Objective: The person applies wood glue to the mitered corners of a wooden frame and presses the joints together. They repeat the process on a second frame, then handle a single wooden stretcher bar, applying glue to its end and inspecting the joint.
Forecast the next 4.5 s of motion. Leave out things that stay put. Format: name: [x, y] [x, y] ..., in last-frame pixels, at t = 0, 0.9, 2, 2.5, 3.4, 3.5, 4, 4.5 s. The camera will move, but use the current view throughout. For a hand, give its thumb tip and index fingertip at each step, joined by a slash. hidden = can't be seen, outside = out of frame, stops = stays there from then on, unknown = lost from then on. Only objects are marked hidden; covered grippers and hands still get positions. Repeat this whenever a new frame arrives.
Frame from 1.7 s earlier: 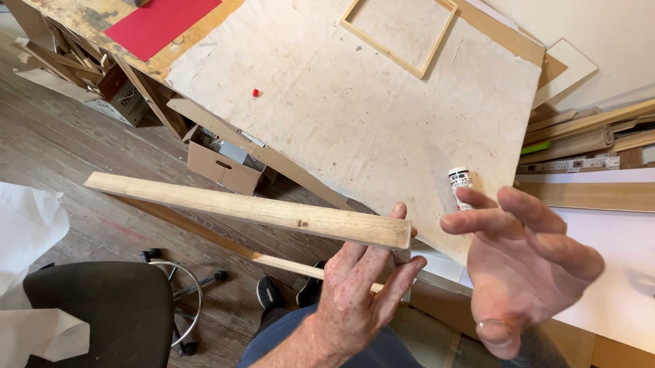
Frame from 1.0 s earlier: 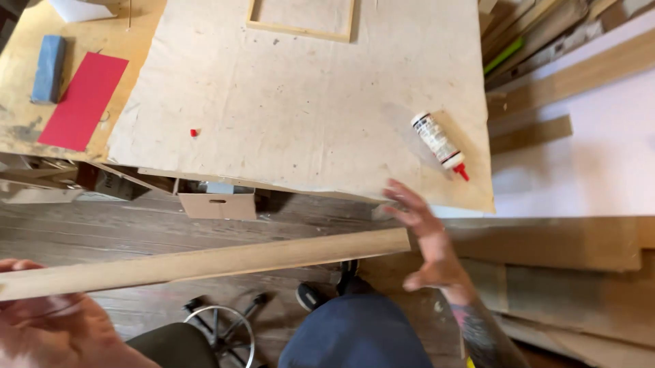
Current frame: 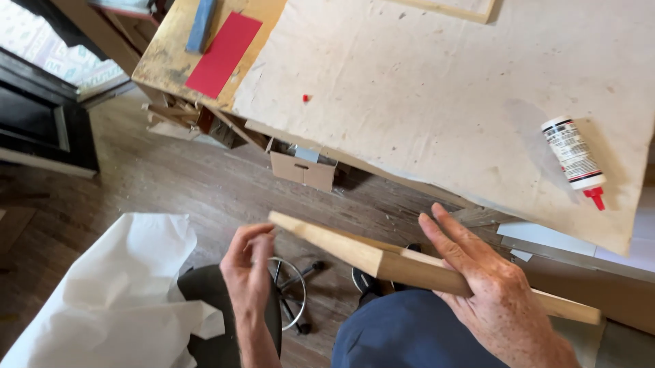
large square wooden frame: [404, 268] hidden [368, 261] [352, 265] [345, 279] [341, 279] [334, 278] [330, 271]
right hand: [430, 280]/[425, 220] outside/[645, 248] [485, 325]/[532, 198] outside/[591, 340] outside/[497, 183] [606, 362]/[505, 173] [540, 310]/[591, 173] outside/[611, 204]

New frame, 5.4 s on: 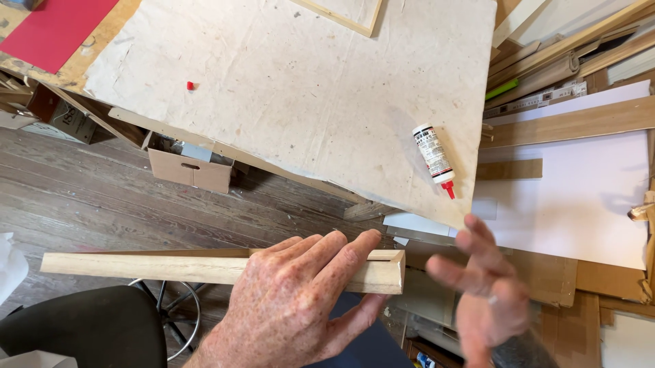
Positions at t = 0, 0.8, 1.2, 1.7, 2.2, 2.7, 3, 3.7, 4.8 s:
large square wooden frame: [220, 268] [238, 265] [242, 267] [241, 273] [243, 278] [240, 284] [240, 286] [231, 284] [231, 276]
left hand: [389, 292]/[376, 233] [391, 297]/[382, 239] [393, 296]/[385, 238] [397, 303]/[386, 245] [391, 304]/[383, 249] [390, 308]/[380, 252] [392, 305]/[382, 252] [383, 295]/[374, 239] [382, 292]/[374, 241]
right hand: outside/[495, 295] outside/[435, 298] outside/[472, 310] outside/[465, 291] outside/[497, 300] outside/[450, 339] outside/[450, 333] [578, 367]/[460, 277] outside/[393, 278]

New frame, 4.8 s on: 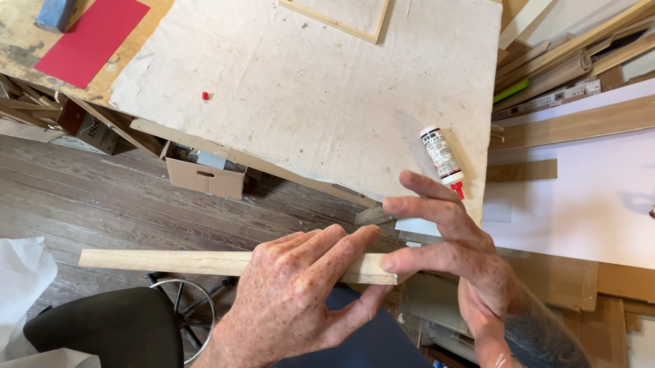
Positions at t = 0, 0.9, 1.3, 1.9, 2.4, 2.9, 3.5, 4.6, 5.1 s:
large square wooden frame: [241, 264] [237, 262] [237, 270] [224, 283] [223, 288] [226, 287] [280, 241] [346, 246] [274, 247]
left hand: [382, 280]/[373, 232] [376, 255]/[362, 211] [376, 252]/[358, 208] [370, 244]/[346, 197] [370, 241]/[344, 197] [374, 248]/[350, 201] [240, 253]/[224, 211] [170, 231]/[140, 204] [402, 282]/[367, 234]
right hand: [518, 361]/[391, 266] outside/[394, 248] outside/[390, 263] [419, 346]/[391, 235] [423, 310]/[410, 204] [408, 219]/[452, 148] [603, 244]/[551, 152] [518, 277]/[412, 183] [519, 306]/[431, 193]

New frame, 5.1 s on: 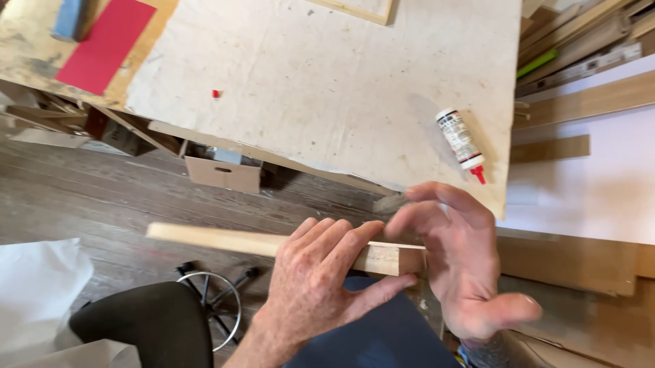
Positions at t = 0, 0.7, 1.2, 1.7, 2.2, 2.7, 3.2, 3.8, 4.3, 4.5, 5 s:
large square wooden frame: [281, 247] [271, 260] [263, 257] [260, 254] [264, 254] [274, 248] [272, 244] [282, 243] [305, 229] [300, 222] [295, 199]
left hand: [414, 280]/[377, 231] [429, 285]/[389, 232] [429, 281]/[387, 229] [426, 276]/[383, 230] [431, 280]/[389, 232] [424, 291]/[387, 228] [416, 279]/[382, 225] [403, 269]/[369, 218] [364, 227]/[332, 187] [333, 204]/[316, 168] [245, 163]/[248, 115]
right hand: [542, 308]/[444, 185] outside/[479, 291] outside/[494, 297] [649, 289]/[484, 198] outside/[421, 256] outside/[410, 250] [572, 358]/[430, 289] [457, 330]/[381, 196] [387, 241]/[389, 167] [405, 224]/[417, 154] [425, 196]/[451, 140]

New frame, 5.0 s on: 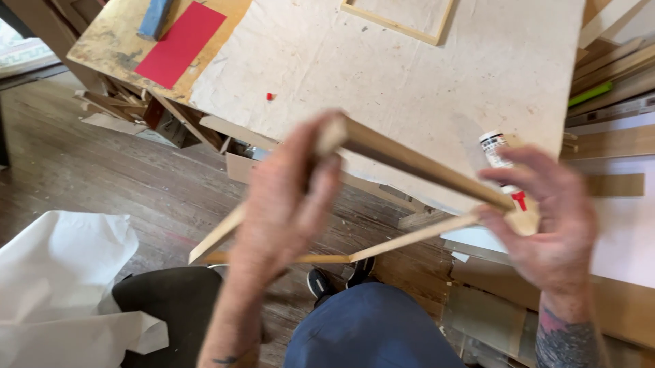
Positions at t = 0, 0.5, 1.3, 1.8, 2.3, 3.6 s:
large square wooden frame: [348, 199] [363, 118] [382, 128] [400, 122] stops
white glue bottle with red nozzle: [503, 167] [503, 167] [503, 167] [511, 154] [372, 35] [279, 59]
small red glue cap: [269, 97] [269, 97] [269, 97] [271, 102] [293, 69] [243, 81]
left hand: [330, 154]/[336, 113] outside [342, 48]/[335, 43] [279, 108]/[269, 101] [298, 77]/[298, 66] [250, 86]/[246, 83]
right hand: [486, 207]/[521, 156] [492, 150]/[501, 139] [460, 141]/[480, 132] [495, 163]/[526, 142] [370, 29]/[389, 29] [292, 16]/outside

